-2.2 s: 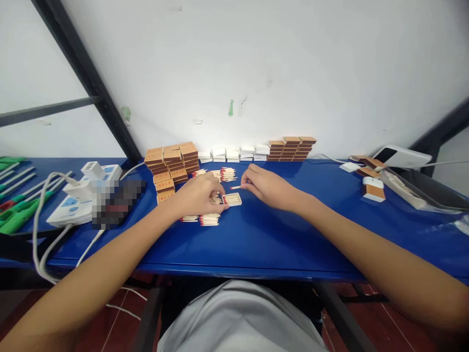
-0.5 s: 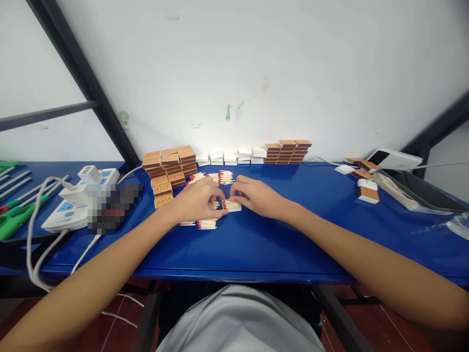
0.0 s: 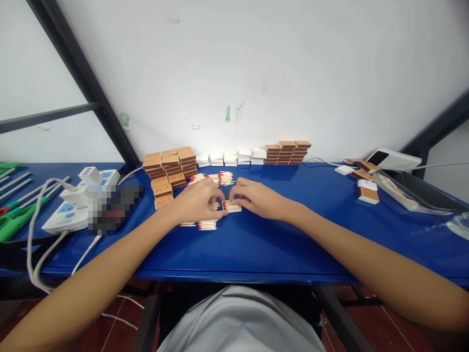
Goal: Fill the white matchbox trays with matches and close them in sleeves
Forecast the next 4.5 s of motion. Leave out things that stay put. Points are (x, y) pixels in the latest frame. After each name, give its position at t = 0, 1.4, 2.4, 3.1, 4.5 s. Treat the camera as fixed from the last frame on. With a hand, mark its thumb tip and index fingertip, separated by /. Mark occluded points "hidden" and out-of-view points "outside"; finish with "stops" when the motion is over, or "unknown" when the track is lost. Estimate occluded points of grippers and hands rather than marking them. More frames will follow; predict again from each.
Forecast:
white matchbox tray filled with matches: (232, 206) (230, 203) (230, 203) (224, 180) (225, 177)
orange matchbox sleeve: (302, 143) (312, 143) (314, 146) (250, 163) (245, 169)
left hand: (225, 213)/(222, 205) (226, 211)/(222, 205) (226, 209)/(220, 203) (221, 188)/(215, 185) (221, 186)/(217, 179)
right hand: (233, 200)/(233, 204) (302, 142)/(305, 141) (300, 142)/(308, 145) (252, 163)/(257, 170) (242, 166)/(247, 175)

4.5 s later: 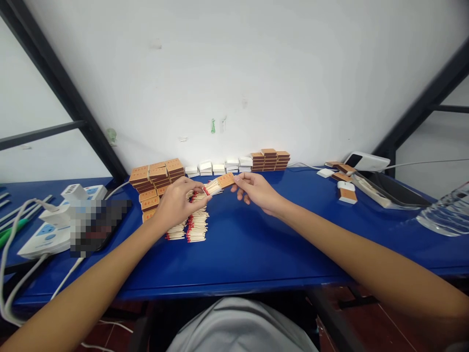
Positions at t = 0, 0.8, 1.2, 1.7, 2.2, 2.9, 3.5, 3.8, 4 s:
orange matchbox sleeve: (226, 181) (226, 180) (223, 184) (224, 183) (215, 192) (212, 203) (211, 201) (208, 190) (183, 179)
left hand: (209, 197)/(205, 190) (209, 193)/(206, 185) (211, 197)/(208, 188) (212, 196)/(210, 186) (217, 204)/(212, 182) (221, 219)/(216, 191) (220, 212)/(218, 189) (209, 200)/(206, 185) (184, 189)/(180, 178)
right hand: (229, 176)/(234, 185) (228, 178)/(232, 187) (227, 180)/(231, 189) (229, 179)/(223, 174) (220, 191)/(215, 180) (215, 197)/(202, 192) (216, 197)/(209, 186) (223, 192)/(221, 176) (227, 187)/(225, 178)

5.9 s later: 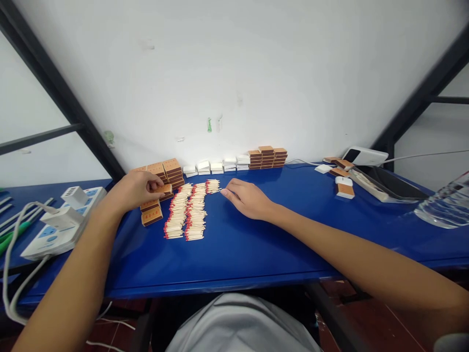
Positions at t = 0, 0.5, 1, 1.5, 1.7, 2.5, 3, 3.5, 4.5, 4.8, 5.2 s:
white matchbox tray: (243, 158) (243, 158) (243, 158) (243, 158) (243, 164) (224, 203) (219, 203) (214, 201) stops
left hand: (167, 194)/(161, 191) (170, 193)/(169, 189) (185, 186)/(183, 185) (198, 202)/(205, 194) (193, 203)/(201, 194) (223, 211)/(218, 201) (216, 209)/(213, 204) (211, 206)/(211, 201) (213, 206)/(212, 199) (215, 207)/(213, 202) (214, 203)/(211, 197)
right hand: (223, 191)/(228, 200) (222, 192)/(229, 202) (227, 191)/(230, 197) (242, 167)/(242, 164) (241, 168)/(242, 168) (219, 188)/(219, 190) (217, 192)/(219, 193) (222, 191)/(223, 192) (226, 192)/(227, 193) (228, 192)/(230, 194) (230, 191)/(231, 193)

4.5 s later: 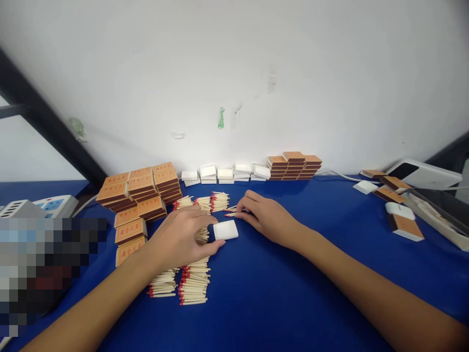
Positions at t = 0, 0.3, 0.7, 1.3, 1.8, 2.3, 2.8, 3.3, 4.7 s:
few red-tipped matches: (232, 212) (232, 212) (233, 213) (231, 213) (233, 212) (231, 211) (231, 211) (231, 213) (226, 232)
right hand: (238, 214)/(239, 215) (240, 214)/(242, 217) (243, 213)/(245, 216) (239, 215)/(239, 216) (241, 214)/(243, 216) (237, 225)/(238, 230) (243, 212)/(241, 212) (240, 215)/(241, 217) (231, 225)/(234, 228)

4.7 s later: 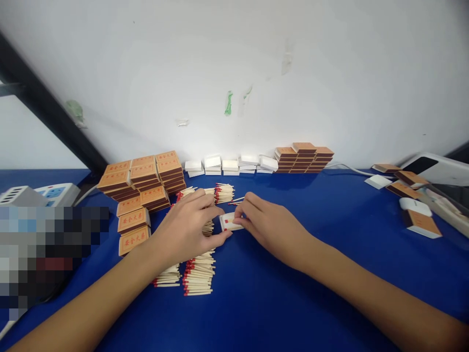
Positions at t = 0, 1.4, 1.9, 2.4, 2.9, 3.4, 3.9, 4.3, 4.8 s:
small pile of red-tipped matches: (225, 193) (225, 193) (225, 193) (225, 193) (225, 193) (225, 193) (225, 193) (220, 188) (239, 191)
red-tipped match: (236, 200) (236, 200) (233, 206) (224, 205) (223, 205) (228, 203) (226, 220) hidden hidden
right hand: (237, 216)/(239, 218) (240, 212)/(242, 214) (238, 202)/(240, 206) (229, 203)/(228, 204) (228, 203)/(226, 202) (231, 201)/(234, 203) (231, 208)/(234, 210) (216, 197)/(212, 188) (235, 197)/(232, 196)

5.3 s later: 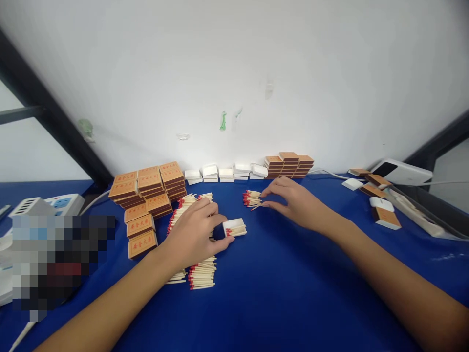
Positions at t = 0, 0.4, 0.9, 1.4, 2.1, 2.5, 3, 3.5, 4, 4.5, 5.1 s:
white matchbox tray: (234, 228) (237, 225) (239, 227) (240, 232) (240, 232) (242, 234) (245, 237) (239, 227) stops
pinch of red-tipped matches: hidden (257, 206) (259, 205) (240, 231) (239, 234) hidden hidden hidden hidden hidden hidden
pinch of red-tipped matches: hidden hidden hidden hidden hidden hidden hidden (256, 207) (254, 207) (254, 207) (235, 231)
left hand: (232, 235)/(227, 225) (234, 232)/(231, 221) (236, 234)/(232, 223) (238, 237)/(232, 226) (240, 240)/(233, 230) (241, 243)/(235, 232) (242, 243)/(237, 231) (237, 236)/(232, 226) stops
right hand: (262, 202)/(258, 198) (262, 206)/(262, 210) (264, 203)/(266, 208) (248, 225)/(249, 228) (244, 233)/(250, 234) (244, 234)/(247, 233) (249, 225)/(253, 228) (260, 206)/(259, 208) (258, 206)/(260, 209) (257, 207)/(263, 210) (240, 229)/(244, 229)

